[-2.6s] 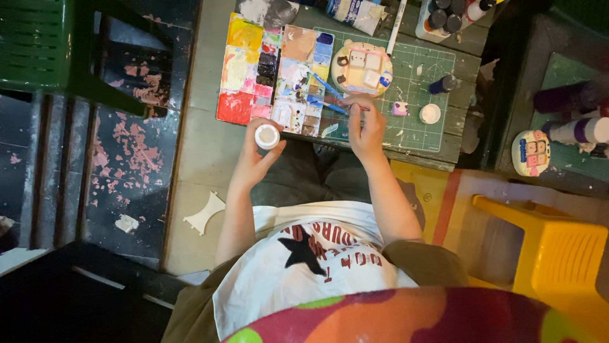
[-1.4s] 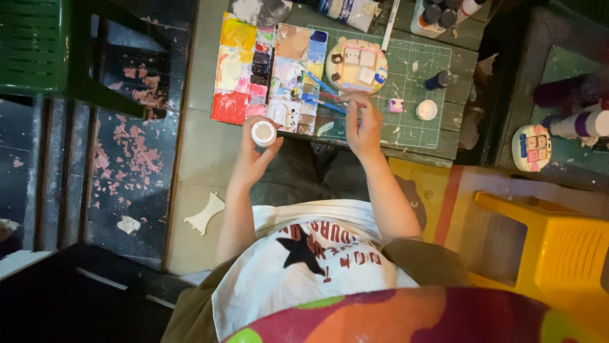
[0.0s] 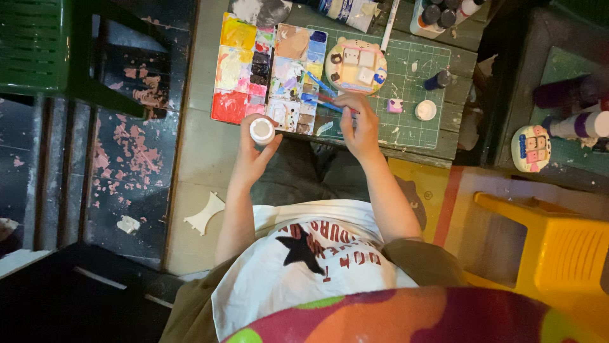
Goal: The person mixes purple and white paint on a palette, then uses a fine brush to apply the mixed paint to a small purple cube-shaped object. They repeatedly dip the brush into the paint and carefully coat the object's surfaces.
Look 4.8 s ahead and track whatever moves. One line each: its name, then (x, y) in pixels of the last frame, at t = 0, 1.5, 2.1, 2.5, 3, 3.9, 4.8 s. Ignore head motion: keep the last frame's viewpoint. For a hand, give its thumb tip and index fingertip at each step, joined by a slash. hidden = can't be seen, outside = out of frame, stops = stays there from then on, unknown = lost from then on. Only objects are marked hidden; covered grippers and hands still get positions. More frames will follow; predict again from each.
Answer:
red-handled fine paintbrush: (325, 95) (333, 97) (334, 99) (319, 118) (327, 116) (317, 121) (312, 134)
right hand: (340, 109)/(336, 105) (347, 108)/(343, 105) (348, 113)/(343, 108) (326, 136)/(324, 131) (331, 125)/(329, 115) (335, 134)/(330, 128) (318, 153)/(316, 140)

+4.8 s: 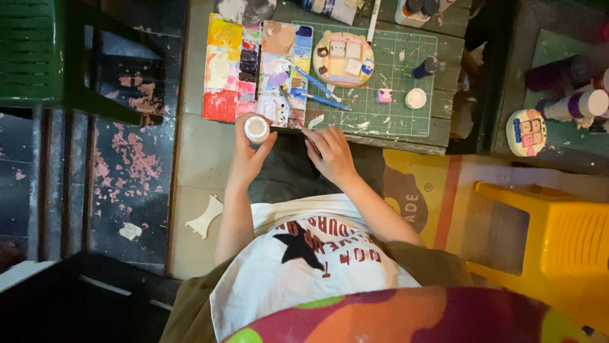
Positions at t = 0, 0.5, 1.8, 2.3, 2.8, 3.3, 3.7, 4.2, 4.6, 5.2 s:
white paint bottle: (256, 131) (264, 131) (330, 143) (330, 167) (344, 157) (357, 144) (359, 148) (460, 77) (464, 40) (464, 36)
white bottle cap: (416, 98) (416, 98) (351, 142) hidden hidden hidden hidden (492, 77) (478, 33) (476, 29)
red-handled fine paintbrush: (299, 120) (309, 126) (331, 119) stops
left hand: (275, 135)/(259, 119) (285, 138)/(272, 119) (340, 157)/(337, 134) (346, 187)/(344, 183) (367, 180)/(359, 172) (371, 163)/(363, 145) (374, 169)/(371, 153) (314, 94)/(324, 84) (277, 80)/(284, 75) (340, 117)/(341, 78)
right hand: (309, 142)/(305, 129) (316, 148)/(324, 132) (366, 157)/(360, 129) (378, 175)/(361, 154) (376, 153)/(381, 143) (382, 139)/(387, 136) (386, 145)/(393, 142) (487, 81)/(503, 76) (480, 23)/(503, 14) (444, 113)/(481, 71)

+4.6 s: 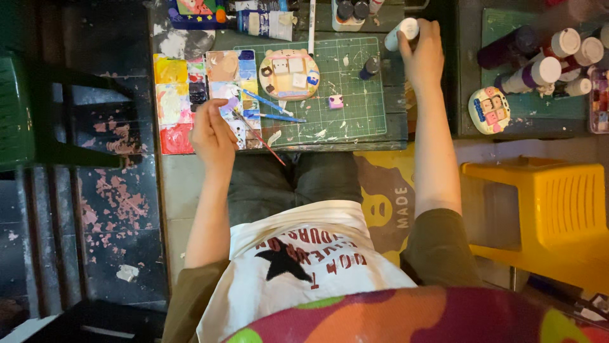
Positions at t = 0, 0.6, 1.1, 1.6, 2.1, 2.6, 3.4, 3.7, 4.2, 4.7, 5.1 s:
red-handled fine paintbrush: (263, 141) (263, 141) (263, 141) (263, 141) (263, 141) (263, 141) (234, 132) (232, 130) (246, 114) (258, 110) (293, 129)
small purple cube: (335, 102) (335, 102) (335, 102) (335, 102) (335, 102) (322, 104) (204, 142) (182, 142) (182, 137) (182, 140) (210, 133)
left hand: (213, 108)/(220, 102) (277, 133)/(273, 95) (350, 167)/(353, 129) (359, 147)/(341, 104) (253, 127)/(251, 119) (262, 139)/(263, 127) (201, 142)/(196, 132) (181, 144)/(175, 134) (181, 145)/(171, 131) (180, 145)/(173, 134) (190, 139)/(207, 122)
right hand: (395, 21)/(414, 10) (367, 112)/(393, 67) (350, 124)/(320, 117) (357, 129)/(355, 108) (330, 110)/(357, 78) (314, 113)/(340, 80) (259, 134)/(265, 124) (254, 145)/(259, 135) (267, 119)/(266, 112) (292, 111)/(287, 106) (324, 131)/(316, 126)

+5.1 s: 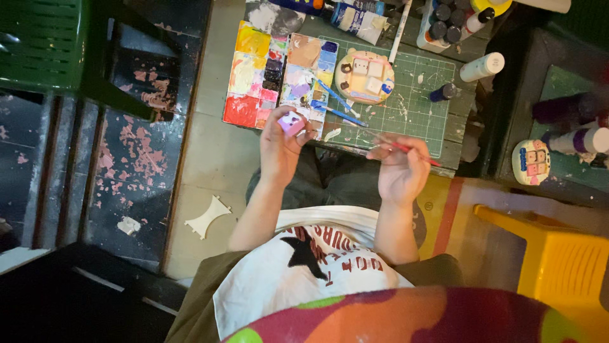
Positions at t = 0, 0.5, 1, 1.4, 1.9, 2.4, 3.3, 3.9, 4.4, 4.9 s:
red-handled fine paintbrush: (395, 146) (419, 187) (408, 190) (410, 189) (399, 193) (407, 191) (402, 193) (407, 189) (402, 192) (395, 194)
small purple cube: (291, 123) (340, 132) (352, 137) stops
left hand: (273, 123)/(290, 111) (320, 130)/(340, 117) (333, 132)/(354, 123) stops
right hand: (411, 152)/(402, 145) (429, 195)/(435, 190) (414, 196)/(423, 195) (414, 195)/(423, 195) (408, 196)/(416, 195) stops

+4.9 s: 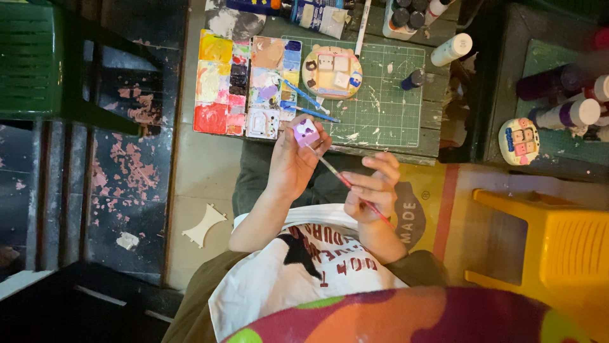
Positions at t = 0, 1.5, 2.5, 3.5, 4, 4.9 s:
red-handled fine paintbrush: (348, 185) (354, 181) (353, 183) (361, 249) stops
small purple cube: (305, 133) (302, 132) (306, 131) (320, 180) stops
left hand: (284, 130)/(308, 119) (280, 128)/(307, 119) (284, 129)/(309, 118) (300, 181)/(321, 163) stops
right hand: (355, 187)/(364, 187) (355, 189)/(367, 188) (356, 192)/(366, 190) (367, 254)/(376, 254) (359, 249)/(368, 252) (364, 253)/(373, 256)

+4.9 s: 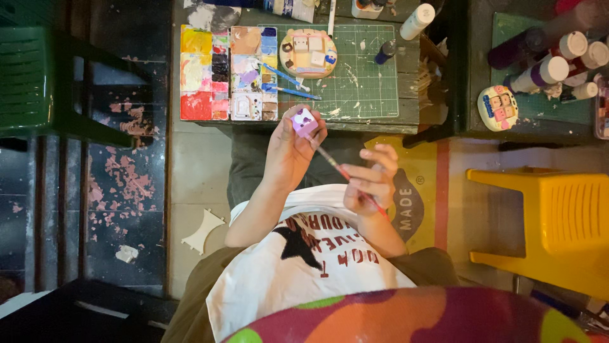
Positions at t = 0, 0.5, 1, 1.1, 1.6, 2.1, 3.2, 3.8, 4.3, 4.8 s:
red-handled fine paintbrush: (346, 174) (353, 172) (376, 176) (382, 174) (381, 175) (378, 174) (397, 164) (395, 158) (395, 146) (379, 159)
small purple cube: (304, 122) (304, 123) (308, 129) (309, 130) (310, 134) (307, 133) (309, 130) (297, 121) (298, 116) (304, 119)
left hand: (284, 121)/(305, 108) (283, 121)/(305, 107) (293, 135)/(303, 110) (297, 138)/(304, 112) (301, 142)/(306, 117) (297, 141)/(303, 116) (297, 136)/(308, 112) (280, 121)/(299, 102) (278, 112)/(302, 97) (284, 114)/(305, 100)
right hand: (352, 180)/(361, 180) (354, 177)/(361, 180) (381, 187)/(389, 181) (389, 185)/(396, 179) (389, 183)/(398, 175) (383, 180)/(392, 175) (402, 172)/(410, 165) (400, 163)/(405, 159) (403, 152)/(409, 148) (378, 164)/(384, 159)

